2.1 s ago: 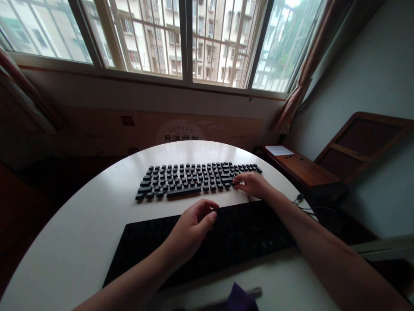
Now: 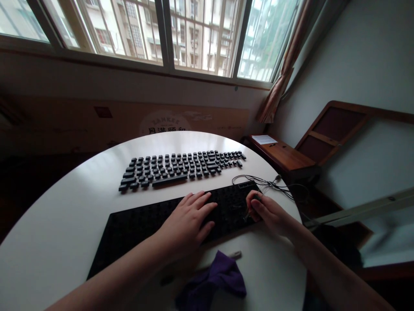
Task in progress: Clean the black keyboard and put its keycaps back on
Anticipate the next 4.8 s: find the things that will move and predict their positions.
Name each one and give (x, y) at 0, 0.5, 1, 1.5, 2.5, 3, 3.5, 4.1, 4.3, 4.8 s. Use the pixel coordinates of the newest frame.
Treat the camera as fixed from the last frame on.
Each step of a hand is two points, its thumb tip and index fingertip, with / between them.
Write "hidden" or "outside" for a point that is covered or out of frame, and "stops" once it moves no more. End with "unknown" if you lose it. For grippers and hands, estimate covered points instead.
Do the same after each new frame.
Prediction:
wire keycap puller: (255, 206) (259, 212) (258, 215) (262, 211) (245, 225) (214, 197) (222, 186) hidden hidden hidden
black keycap: hidden hidden hidden (248, 219) (205, 205) (196, 193) (208, 182) (225, 169) (224, 169) hidden
right hand: (251, 202)/(250, 209) (251, 217)/(250, 220) (251, 219)/(251, 220) (263, 204)/(257, 209) (230, 224)/(230, 228) (203, 197)/(193, 194) (213, 181)/(206, 180) (225, 171)/(223, 169) (225, 172)/(223, 170) (225, 166)/(222, 163)

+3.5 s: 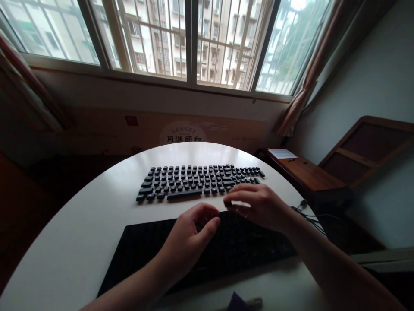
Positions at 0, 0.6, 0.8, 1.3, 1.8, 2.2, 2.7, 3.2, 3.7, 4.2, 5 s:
wire keycap puller: (243, 210) hidden hidden hidden (293, 213) (292, 233) (289, 233) (297, 239) (306, 238) (254, 228) (274, 194)
black keycap: (228, 203) (242, 185) (241, 185) hidden hidden hidden hidden hidden hidden hidden hidden
black keycap: hidden hidden hidden hidden hidden hidden hidden hidden (282, 241) (216, 207) (211, 208)
left hand: (221, 220)/(220, 219) (219, 224)/(221, 225) (219, 223)/(221, 225) (218, 226)/(221, 230) (223, 237)/(228, 234) (224, 240)/(226, 223) (224, 241)/(227, 224) (225, 240)/(227, 224) (226, 240)/(230, 225) (219, 220)/(215, 222) (215, 215)/(212, 219)
right hand: (233, 203)/(226, 201) (242, 188)/(240, 185) (242, 188)/(240, 186) (243, 182)/(240, 179) (293, 207)/(277, 210) (288, 218)/(285, 233) (278, 224)/(280, 240) (285, 232)/(285, 247) (299, 224)/(294, 237) (242, 229)/(235, 236) (259, 191)/(250, 196)

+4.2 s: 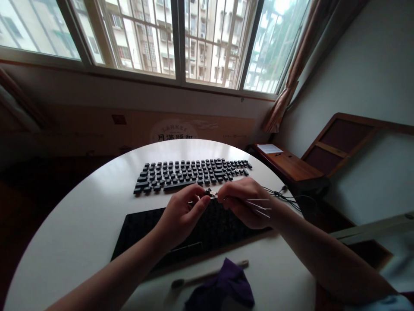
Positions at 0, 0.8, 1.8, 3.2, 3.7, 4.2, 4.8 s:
wire keycap puller: (238, 200) (255, 176) hidden (272, 161) (284, 209) (281, 206) (287, 211)
black keycap: (208, 192) (206, 194) (238, 174) (246, 172) stops
left hand: (211, 199)/(208, 203) (208, 198)/(205, 202) (216, 203)/(214, 207) (217, 216)/(219, 218) (221, 231)/(227, 219) stops
right hand: (229, 202)/(224, 208) (243, 174)/(236, 179) (239, 177)/(238, 174) (278, 148)/(257, 159) (281, 199)/(275, 207) (273, 197)/(274, 209) (278, 206)/(277, 218)

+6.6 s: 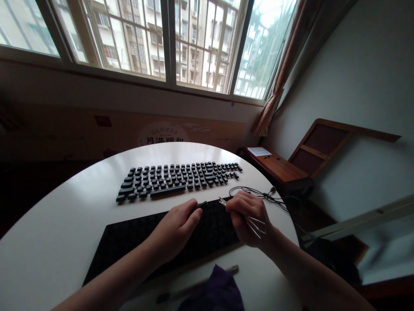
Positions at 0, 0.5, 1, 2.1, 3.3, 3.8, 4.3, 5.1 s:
wire keycap puller: (241, 216) (226, 224) (217, 217) hidden (283, 190) (280, 206) (273, 204) (282, 209)
black keycap: (201, 206) (203, 208) (203, 209) (231, 177) hidden hidden hidden hidden
left hand: (204, 210)/(197, 221) (207, 214)/(199, 223) (204, 213)/(205, 219) (202, 210)/(199, 220) (206, 221)/(207, 220) (204, 221)/(205, 208) (204, 228)/(207, 215) (203, 228)/(207, 215)
right hand: (232, 214)/(228, 219) (222, 216)/(207, 211) (206, 212)/(200, 208) (234, 181)/(231, 178) (278, 188)/(270, 187) (275, 197)/(274, 209) (266, 197)/(268, 211) (277, 201)/(275, 213)

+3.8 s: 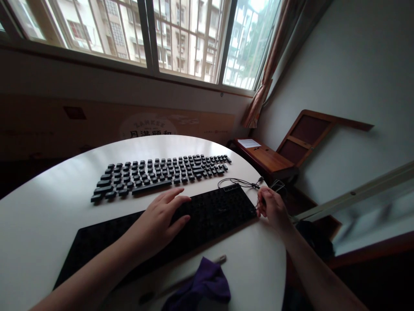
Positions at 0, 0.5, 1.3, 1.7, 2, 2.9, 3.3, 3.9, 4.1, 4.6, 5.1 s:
wire keycap puller: (266, 196) (260, 195) (268, 199) (272, 199) (255, 238) (222, 239) (205, 221) hidden hidden hidden hidden
black keycap: hidden hidden hidden (254, 209) (219, 217) (202, 219) (192, 213) (227, 163) (225, 167) (225, 166) (227, 169)
left hand: (189, 217)/(191, 204) (191, 224)/(194, 210) (190, 224)/(194, 210) (190, 224)/(194, 211) (199, 229)/(204, 210) (202, 222)/(202, 232) (197, 217)/(200, 223) (188, 211)/(195, 203) stops
right hand: (261, 188)/(260, 199) (253, 188)/(255, 202) (263, 191)/(261, 203) (269, 190)/(266, 201) (241, 234)/(237, 244) (213, 221)/(199, 218) (198, 216)/(188, 216) (229, 166)/(226, 164) (228, 168)/(224, 166) (228, 169)/(224, 167) (230, 170)/(227, 169)

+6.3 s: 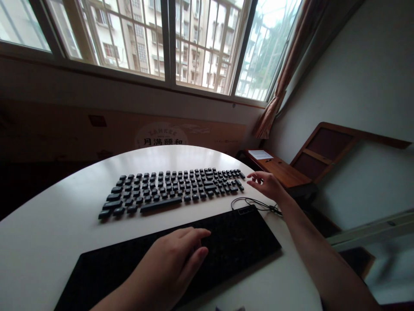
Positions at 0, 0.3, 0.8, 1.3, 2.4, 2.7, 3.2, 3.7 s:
wire keycap puller: hidden hidden (251, 254) outside (277, 310) stops
purple cloth: outside outside outside outside outside outside (189, 227) (187, 222)
left hand: (204, 247)/(212, 238) (175, 220)/(167, 230) (145, 192)/(137, 204) (147, 192)/(138, 206) (141, 192)/(133, 208) (165, 211)/(153, 231) (183, 230)/(188, 217) (167, 214)/(167, 211)
right hand: (247, 182)/(247, 179) (248, 181)/(245, 181) (251, 256)/(237, 246) (260, 310)/(253, 303) outside outside (199, 231)/(193, 215) (213, 212)/(213, 216)

